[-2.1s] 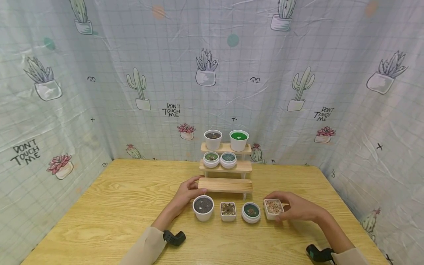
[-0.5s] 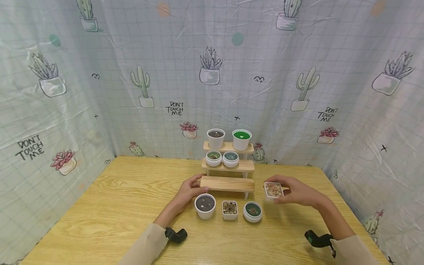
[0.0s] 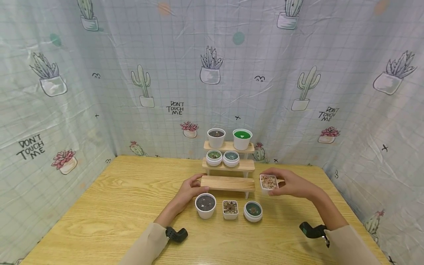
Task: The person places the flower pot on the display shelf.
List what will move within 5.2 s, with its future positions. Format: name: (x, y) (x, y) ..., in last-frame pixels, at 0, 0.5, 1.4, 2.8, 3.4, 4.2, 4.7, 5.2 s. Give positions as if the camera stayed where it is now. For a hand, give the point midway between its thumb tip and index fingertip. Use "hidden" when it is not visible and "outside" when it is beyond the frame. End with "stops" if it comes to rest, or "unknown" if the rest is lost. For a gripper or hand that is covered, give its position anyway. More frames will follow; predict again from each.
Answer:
square white pot with pinkish pebbles: (268, 183) (266, 175) (259, 162) (250, 159) stops
right hand: (264, 184) (260, 175) (253, 162) (246, 159) stops

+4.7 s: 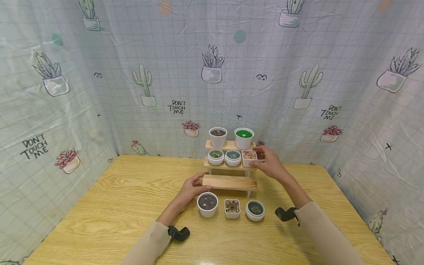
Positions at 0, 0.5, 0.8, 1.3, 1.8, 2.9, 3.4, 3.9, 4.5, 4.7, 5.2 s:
right hand: (250, 156) (251, 156) (252, 156) (258, 158) (260, 171) (256, 199) (255, 204) (255, 207) (254, 208) stops

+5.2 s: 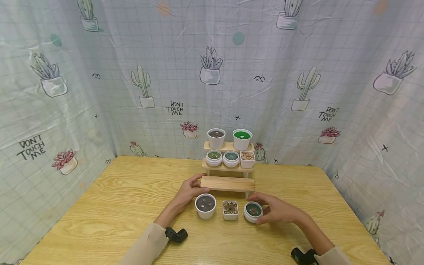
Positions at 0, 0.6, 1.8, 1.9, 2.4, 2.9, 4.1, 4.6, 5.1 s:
round white pot with dark teal filling: (253, 212) (253, 212) (253, 211) (253, 210) (253, 208) (254, 206) (247, 195) (238, 187) (229, 181)
right hand: (250, 211) (250, 212) (249, 211) (250, 211) (250, 209) (250, 207) (242, 196) (234, 188) (225, 181)

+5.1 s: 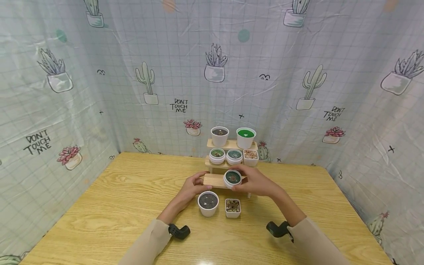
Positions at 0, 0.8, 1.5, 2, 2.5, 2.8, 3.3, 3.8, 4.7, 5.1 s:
round white pot with dark teal filling: (233, 179) (222, 177) (217, 177) (215, 176) stops
right hand: (228, 179) (218, 178) (213, 177) (214, 177) (213, 177) (213, 176) (213, 176) (214, 176) (225, 180) (231, 188)

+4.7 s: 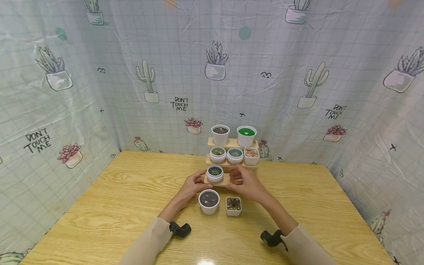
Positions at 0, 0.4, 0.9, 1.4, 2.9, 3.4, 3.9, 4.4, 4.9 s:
right hand: (226, 178) (232, 187) (232, 197) (232, 200) (230, 206) (230, 208) (229, 207) (229, 205) (229, 203)

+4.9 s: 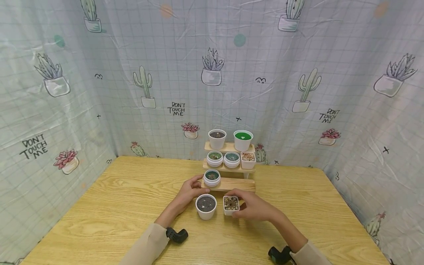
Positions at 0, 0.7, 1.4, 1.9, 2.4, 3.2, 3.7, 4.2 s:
square white pot with brown pebbles: (231, 205) (230, 194) (231, 177) (231, 177) (231, 177) stops
right hand: (226, 207) (226, 195) (227, 178) stops

